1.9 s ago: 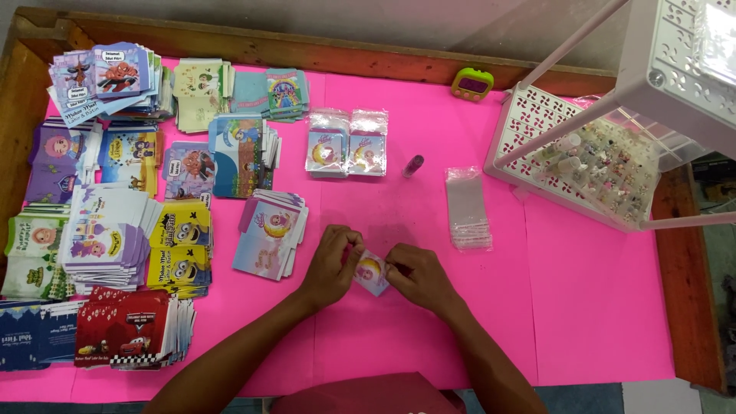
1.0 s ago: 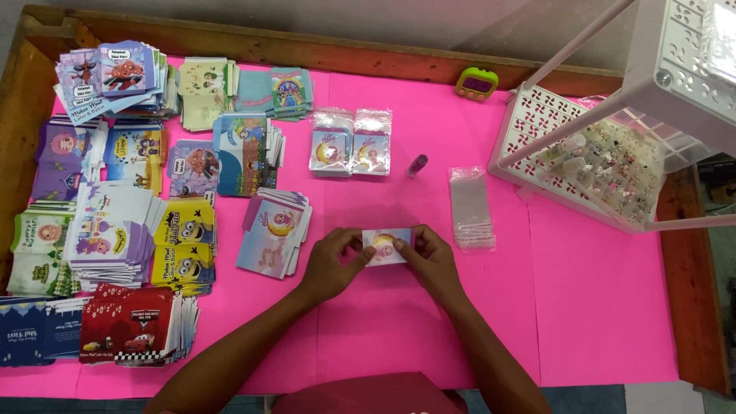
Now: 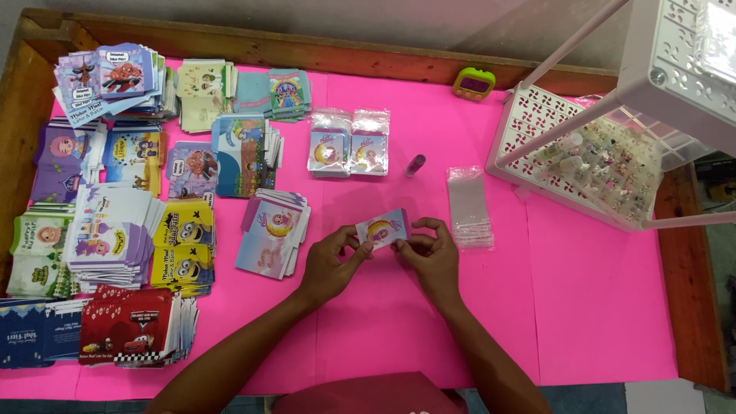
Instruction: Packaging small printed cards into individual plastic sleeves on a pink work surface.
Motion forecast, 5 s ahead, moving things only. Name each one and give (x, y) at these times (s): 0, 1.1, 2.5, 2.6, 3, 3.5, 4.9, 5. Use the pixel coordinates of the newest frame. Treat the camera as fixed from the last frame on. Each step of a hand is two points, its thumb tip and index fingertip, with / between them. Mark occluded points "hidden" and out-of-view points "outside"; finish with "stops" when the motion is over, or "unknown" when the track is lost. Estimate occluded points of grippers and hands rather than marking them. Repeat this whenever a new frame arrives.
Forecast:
small folded moon-print card: (382, 230) (380, 275) (389, 245) (390, 245) (398, 239) (398, 239) (388, 249) (387, 251)
clear plastic sleeve: (467, 200) (467, 200) (467, 200) (467, 200) (466, 206) (384, 246) (348, 232) (348, 232)
left hand: (370, 244)/(369, 234) (370, 250)/(370, 250) (370, 249)/(373, 231) (375, 257)/(378, 242) (387, 271)/(388, 244) (383, 273)/(370, 227) (355, 232)/(354, 211) (353, 231)/(353, 212)
right hand: (397, 246)/(412, 226) (381, 257)/(376, 257) (461, 211)/(466, 208) (467, 214)/(470, 209) (460, 216)/(465, 217) (395, 254)/(393, 251) (394, 245)/(402, 236) (392, 247)/(401, 237)

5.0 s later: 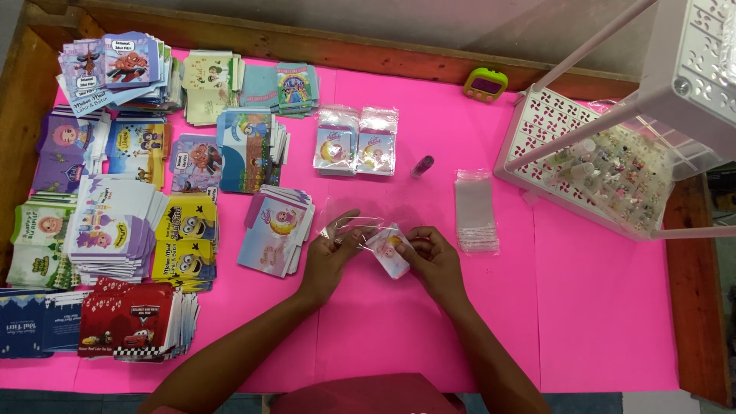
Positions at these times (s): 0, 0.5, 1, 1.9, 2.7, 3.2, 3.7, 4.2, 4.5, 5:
small folded moon-print card: (391, 251) (392, 251) (394, 252) (376, 248) (387, 238) stops
clear plastic sleeve: (352, 231) (353, 232) (366, 230) (380, 248) (390, 238) (395, 240) stops
left hand: (357, 230)/(358, 210) (360, 233)/(359, 212) (376, 248)/(371, 216) (381, 260)/(373, 220) (376, 246)/(368, 231) (376, 248)/(372, 244) (368, 238)/(368, 237) (364, 235)/(364, 234) stops

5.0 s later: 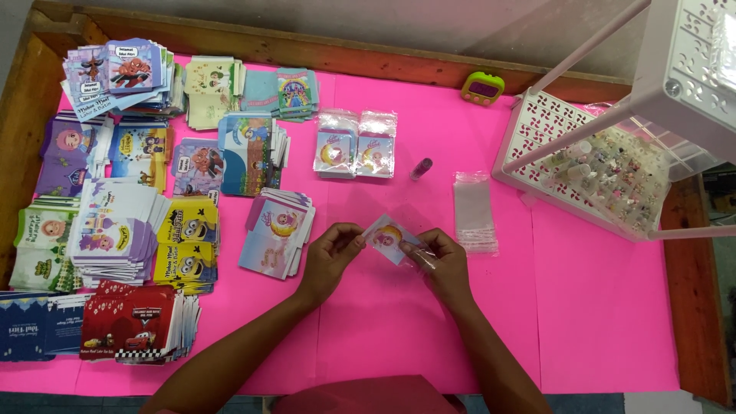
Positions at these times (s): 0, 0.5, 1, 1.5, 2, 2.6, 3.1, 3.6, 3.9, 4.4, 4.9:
small folded moon-print card: (389, 238) (378, 242) (384, 237) (389, 240) (391, 248) (396, 265) (397, 262) (397, 253) (385, 230) (385, 228) (395, 213)
clear plastic sleeve: (397, 243) (385, 244) (387, 226) (391, 228) (396, 238) (401, 255) (403, 253) (404, 246) (385, 222) (385, 220) (397, 204)
left hand: (363, 236)/(364, 231) (365, 241)/(366, 233) (377, 258)/(372, 237) (369, 243)/(370, 238) (370, 248)/(373, 243) (375, 257)/(377, 256) (377, 255)/(379, 251) (375, 256)/(377, 252) (365, 243)/(366, 240) stops
right hand: (400, 249)/(410, 244) (403, 248)/(407, 241) (398, 249)/(396, 248) (400, 249)/(401, 247) (412, 245)/(419, 229) (409, 247)/(408, 236) (408, 244)/(411, 237) (431, 231)/(437, 211) (399, 250)/(402, 239) (394, 254)/(398, 243) (398, 234)/(402, 228)

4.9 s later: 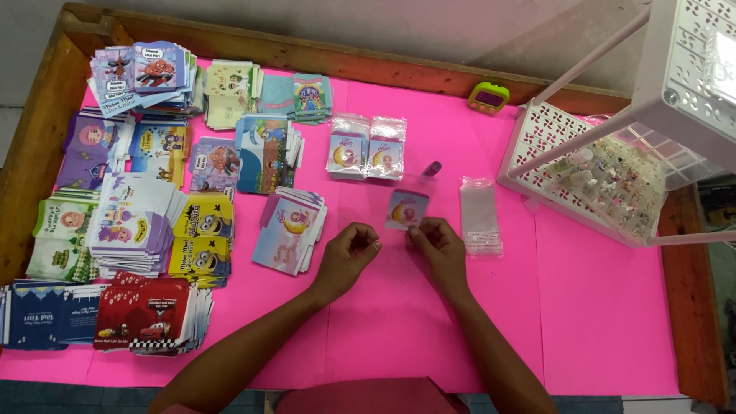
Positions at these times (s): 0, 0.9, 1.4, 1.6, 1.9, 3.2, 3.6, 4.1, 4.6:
small folded moon-print card: (406, 210) (384, 154) stops
clear plastic sleeve: (408, 202) (385, 147) stops
unfolded moon-print card with white back: (286, 232) (286, 232) (286, 232) (286, 232) (286, 232) (286, 232) (281, 226) (281, 225) (377, 294)
left hand: (379, 243)/(377, 239) (380, 250)/(380, 243) (380, 250)/(380, 243) (380, 249)/(379, 243) (380, 249)/(379, 243) (325, 220)/(306, 204) (319, 225)/(308, 218) (325, 217)/(313, 220) (385, 265)/(366, 273)
right hand: (408, 232)/(412, 226) (396, 172)/(393, 169) (393, 176)/(391, 171) (386, 181)/(387, 171) (384, 179)/(386, 167) (394, 252)/(401, 245) (394, 252)/(401, 245) (394, 250)/(401, 245) (396, 264)/(386, 255)

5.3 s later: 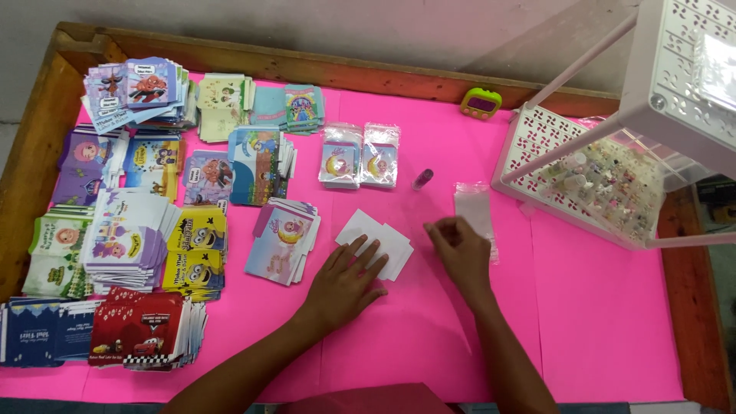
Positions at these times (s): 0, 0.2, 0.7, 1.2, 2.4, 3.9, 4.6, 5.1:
purple glue stick: (422, 179) (422, 179) (425, 247) (426, 251) (406, 232) (420, 246) (399, 229) (409, 273)
right hand: (425, 226)/(433, 228) (414, 187)/(441, 168) (422, 250)/(424, 236) (414, 251)/(419, 241) (395, 233)/(398, 223) (406, 250)/(413, 240) (390, 232)/(393, 221) (398, 274)/(404, 267)

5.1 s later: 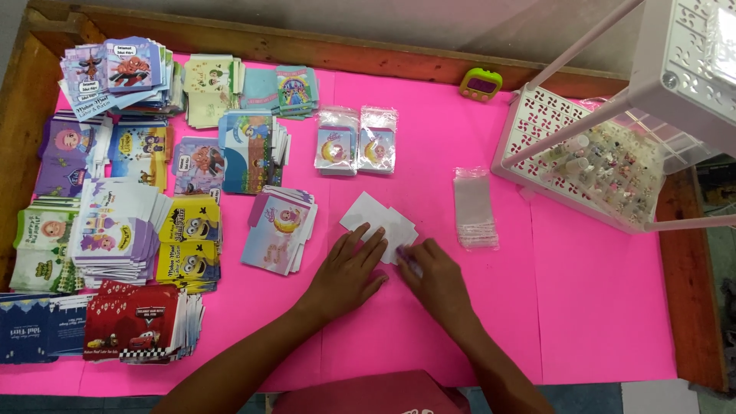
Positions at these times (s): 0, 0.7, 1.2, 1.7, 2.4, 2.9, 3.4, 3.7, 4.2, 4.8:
purple glue stick: (409, 261) (413, 261) (405, 221) (410, 227) (414, 258) (416, 232) (404, 222) (410, 227) (420, 250) (413, 231)
right hand: (398, 262)/(404, 255) (400, 266)/(405, 254) (395, 223)/(400, 214) (400, 230)/(406, 221) (402, 263)/(407, 253) (404, 235)/(412, 227) (393, 223)/(399, 215) (400, 229)/(408, 222) (406, 253)/(413, 245) (402, 233)/(409, 225)

